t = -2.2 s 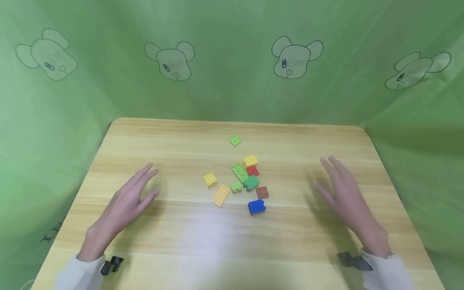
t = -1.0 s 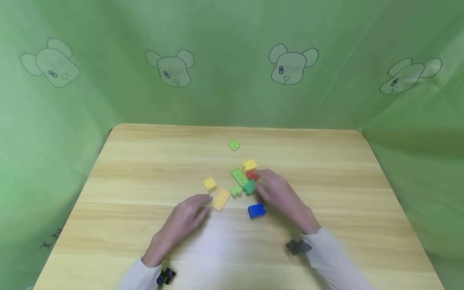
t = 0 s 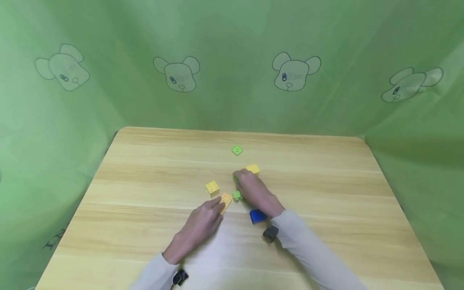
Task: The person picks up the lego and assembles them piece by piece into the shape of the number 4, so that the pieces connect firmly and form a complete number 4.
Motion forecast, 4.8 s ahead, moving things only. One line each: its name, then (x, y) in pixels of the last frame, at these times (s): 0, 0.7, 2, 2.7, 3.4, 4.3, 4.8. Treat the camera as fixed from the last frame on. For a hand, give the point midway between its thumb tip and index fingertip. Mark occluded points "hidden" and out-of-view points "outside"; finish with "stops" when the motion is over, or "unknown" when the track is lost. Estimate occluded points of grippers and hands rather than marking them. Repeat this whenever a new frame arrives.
long flat orange brick: (225, 203) (225, 209) (221, 203) (226, 201) (230, 197) stops
long flat lime green brick: (236, 180) (236, 177) (250, 177) (251, 184) (246, 191) (245, 194) (247, 190)
left hand: (234, 208) (233, 212) (231, 203) (238, 202) (241, 196) (245, 195) (246, 191)
right hand: (246, 179) (249, 180) (256, 176) (258, 181) (250, 190) (250, 196) (254, 192)

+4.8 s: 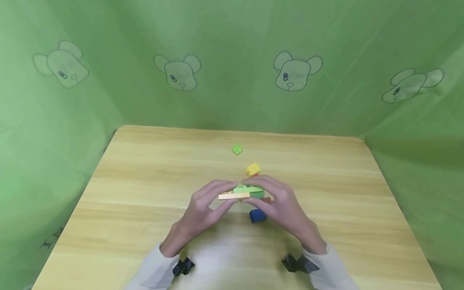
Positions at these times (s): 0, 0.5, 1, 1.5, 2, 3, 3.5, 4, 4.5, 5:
long flat orange brick: (234, 195) (231, 193) (232, 193) (228, 190) (224, 191) (221, 190) (221, 188) (220, 187) stops
long flat lime green brick: (249, 189) (247, 188) (248, 188) (243, 183) (239, 184) (236, 181) (235, 180) (234, 178) stops
small flat red brick: (257, 179) (257, 179) (257, 179) (257, 179) (257, 179) (256, 180) (259, 182) (261, 179) (255, 176) (246, 181)
left hand: (247, 191) (248, 189) (250, 190) (248, 187) (243, 188) (240, 186) (240, 184) (240, 183) (238, 180) (238, 179)
right hand: (255, 192) (257, 188) (259, 186) (267, 183) (270, 178) (265, 180) (269, 181) (271, 180) (269, 177) (262, 184)

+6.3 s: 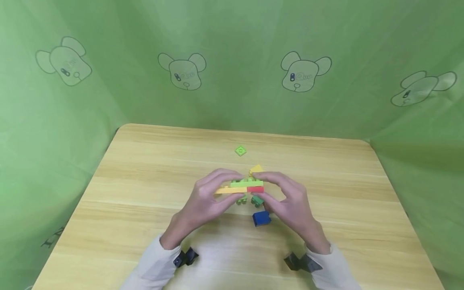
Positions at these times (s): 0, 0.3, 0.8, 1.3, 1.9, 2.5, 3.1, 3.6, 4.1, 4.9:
long flat orange brick: (231, 190) (232, 192) (238, 193) (240, 191) (240, 191) (250, 188) (254, 188) (261, 191) stops
long flat lime green brick: (246, 184) (248, 186) (253, 188) (255, 186) (256, 187) (266, 185) (271, 186) (278, 189) stops
small flat red brick: (255, 189) (256, 193) (261, 195) (264, 193) (264, 193) (275, 193) (279, 193) (286, 197) stops
left hand: (253, 188) (258, 190) (263, 191) (265, 190) (263, 189) (250, 182) (248, 165) (254, 156) (255, 153) (251, 163)
right hand: (266, 184) (269, 188) (274, 190) (275, 187) (273, 188) (282, 187) (286, 188) (294, 191) stops

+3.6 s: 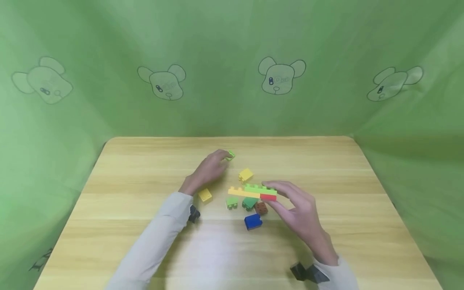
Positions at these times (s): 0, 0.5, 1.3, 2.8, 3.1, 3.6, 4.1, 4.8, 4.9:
long flat orange brick: (244, 193) (246, 193) (246, 194) (245, 190) (242, 189) (244, 189) (240, 193) (236, 194) (235, 194)
small flat lime green square brick: (231, 155) (231, 157) hidden (223, 160) (230, 170) (234, 181) (232, 186) (228, 190) (226, 190)
left hand: (241, 159) (242, 156) (239, 166) (239, 158) (248, 168) (251, 179) (251, 190) stops

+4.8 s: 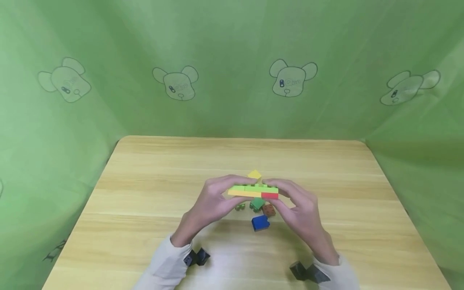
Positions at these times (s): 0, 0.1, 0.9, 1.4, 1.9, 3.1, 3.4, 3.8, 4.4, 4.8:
long flat orange brick: (245, 194) (244, 194) (235, 187) (234, 187) (230, 184) (231, 189) (234, 191) (236, 193) (238, 198) (239, 198)
long flat lime green brick: (262, 189) (260, 190) (250, 181) (250, 181) (246, 178) (246, 177) (248, 181) (251, 184) (255, 191) (255, 192)
small flat red brick: (270, 196) (268, 196) (259, 185) (258, 186) (254, 182) (255, 180) (258, 183) (260, 187) (263, 196) (264, 197)
small flat lime green square brick: (238, 188) (237, 188) (227, 182) (225, 183) (222, 180) (222, 185) (225, 188) (227, 190) (230, 193) (230, 193)
tall blue brick: (260, 223) (260, 223) (257, 225) (257, 221) (256, 221) (262, 194) (264, 196) (265, 201) (265, 210) (265, 211)
left hand: (263, 191) (262, 192) (254, 185) (253, 185) (249, 182) (253, 182) (255, 186) (258, 190) (259, 196) (261, 196)
right hand: (277, 190) (276, 191) (264, 223) (264, 219) (263, 218) (270, 194) (273, 197) (273, 199) (265, 202) (268, 206)

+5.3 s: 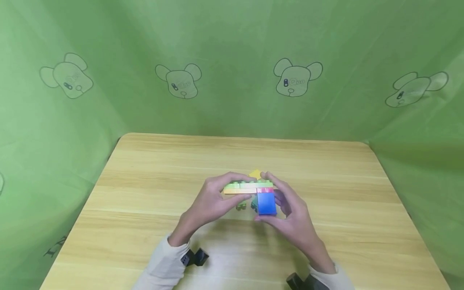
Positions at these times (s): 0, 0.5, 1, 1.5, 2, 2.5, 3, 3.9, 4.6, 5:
long flat orange brick: (240, 191) (231, 183) (230, 183) (229, 182) (226, 179) (228, 180) (226, 185) (229, 187) (232, 185) (234, 192)
long flat lime green brick: (257, 185) (246, 176) (246, 175) (243, 174) (240, 169) (241, 170) (239, 173) (241, 177) (244, 175) (247, 185)
small flat red brick: (265, 190) (255, 180) (254, 180) (252, 178) (249, 172) (250, 174) (247, 176) (250, 181) (253, 179) (256, 189)
small flat lime green square brick: (232, 186) (223, 179) (222, 179) (220, 178) (218, 176) (219, 177) (217, 183) (220, 185) (222, 182) (225, 188)
tall blue brick: (267, 203) (258, 192) (257, 193) (255, 190) (253, 184) (254, 186) (252, 187) (255, 192) (256, 191) (260, 201)
tall dark green brick: (254, 204) (254, 204) (254, 204) (258, 205) (263, 199) (258, 195) (260, 195) (261, 201) (267, 204) (265, 210)
left hand: (262, 190) (254, 180) (252, 180) (250, 179) (248, 174) (249, 174) (250, 177) (255, 182) (258, 181) (260, 188)
right hand: (272, 196) (277, 183) (267, 202) (267, 203) (272, 199) (273, 198) (274, 197) (273, 198) (270, 198) (267, 205)

